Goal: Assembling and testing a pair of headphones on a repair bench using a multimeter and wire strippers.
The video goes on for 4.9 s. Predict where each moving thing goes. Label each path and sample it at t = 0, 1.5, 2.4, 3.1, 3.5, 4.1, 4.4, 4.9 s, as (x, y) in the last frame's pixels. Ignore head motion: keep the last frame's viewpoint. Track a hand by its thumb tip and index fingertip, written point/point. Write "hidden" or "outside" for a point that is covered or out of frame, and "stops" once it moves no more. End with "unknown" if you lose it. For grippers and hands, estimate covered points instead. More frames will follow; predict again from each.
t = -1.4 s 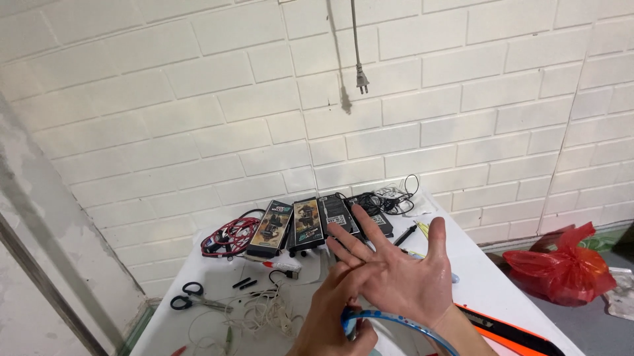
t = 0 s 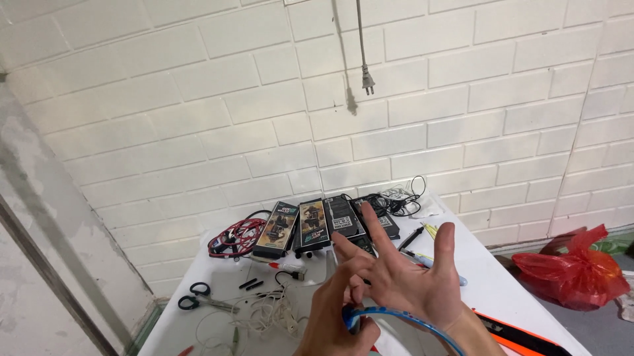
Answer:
blue headphones: (404, 317) (403, 320) (411, 321) (412, 327) stops
left hand: (363, 321)/(375, 275) (364, 323)/(368, 299) (377, 328)/(397, 283) (374, 327)/(390, 294) (375, 327)/(396, 284) (372, 326)/(391, 297) (370, 326)/(389, 301) (376, 326)/(388, 316)
right hand: (453, 225)/(363, 206) (454, 220)/(364, 208) (439, 222)/(356, 221) (444, 220)/(362, 214) stops

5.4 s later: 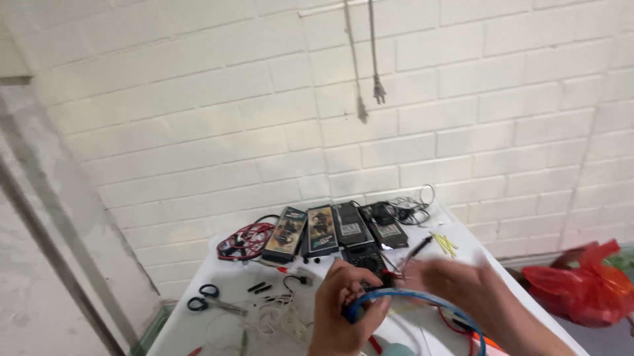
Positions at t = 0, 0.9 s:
left hand: (387, 295)/(380, 288) (347, 264)/(356, 271)
right hand: (481, 264)/(406, 273) (437, 283)/(419, 306)

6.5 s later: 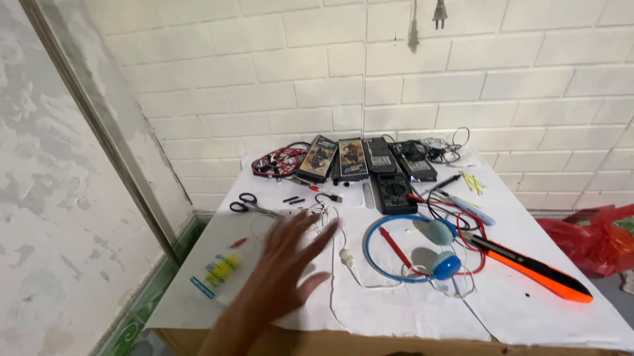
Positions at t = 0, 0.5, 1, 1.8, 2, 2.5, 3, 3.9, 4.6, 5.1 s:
white cable with inline volume control: (347, 258) (369, 271) (391, 283) (392, 303) (393, 299) (395, 290) (396, 265) (398, 220) (398, 215) (404, 216)
orange and black utility knife: (528, 267) (528, 267) (528, 267) (528, 267) (528, 267) (528, 267) (528, 267) (510, 257) (432, 275) (424, 270)
left hand: (326, 281)/(333, 225) (353, 253)/(359, 256) (387, 299)/(391, 275) (385, 308)/(381, 295) (385, 305)/(381, 297) (402, 302)/(392, 284) (399, 273)/(395, 254) (397, 212)/(394, 230) (389, 205)/(400, 208) (397, 208)/(405, 208)

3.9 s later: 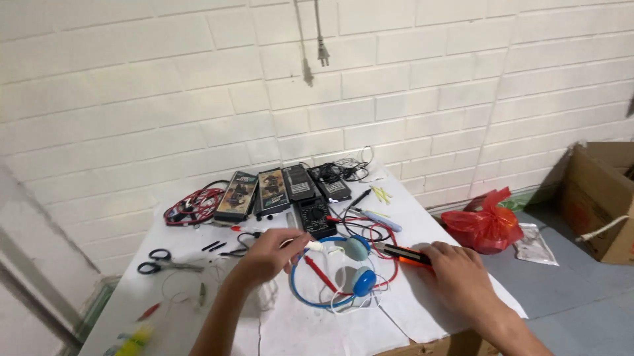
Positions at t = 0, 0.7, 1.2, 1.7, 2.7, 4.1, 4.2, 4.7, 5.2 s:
orange and black utility knife: (414, 258) (348, 288) (336, 283) (336, 279) (334, 277) (325, 273) (335, 272) (405, 256) (405, 256)
left hand: (310, 238)/(312, 256) (299, 234)/(312, 234) (307, 235)/(316, 233) (306, 236)/(317, 233) (310, 239)/(318, 233) (303, 250)/(286, 260) (300, 236)/(286, 255) (303, 232)/(281, 253) (310, 247)/(314, 254)
right hand: (415, 266)/(414, 248) (364, 291)/(369, 298) (353, 292)/(345, 307) (356, 289)/(349, 298) (356, 287)/(349, 301) (348, 299)/(346, 291) (362, 298)/(357, 296) (420, 275)/(430, 240) (320, 250)/(309, 246)

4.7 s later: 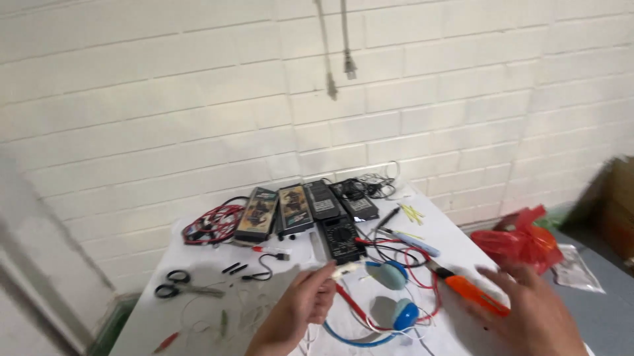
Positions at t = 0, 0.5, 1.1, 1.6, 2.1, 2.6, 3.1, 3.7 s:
white cable with inline volume control: (346, 269) (346, 275) (345, 271) (351, 284) (354, 301) (328, 328) outside outside
small white plastic control cover: hidden hidden hidden (354, 253) (363, 264) (357, 297) (379, 347) outside
left hand: (337, 262)/(313, 286) (348, 281)/(352, 288) (350, 279)/(347, 272) (345, 274)/(349, 270) (343, 289)/(353, 289) (324, 307)/(326, 304) outside outside
right hand: (469, 311)/(477, 271) (357, 284)/(344, 278) (357, 282)/(345, 282) (365, 264)/(365, 277) (370, 275)/(373, 271) (366, 302)/(370, 291) outside (443, 353)/(438, 338)

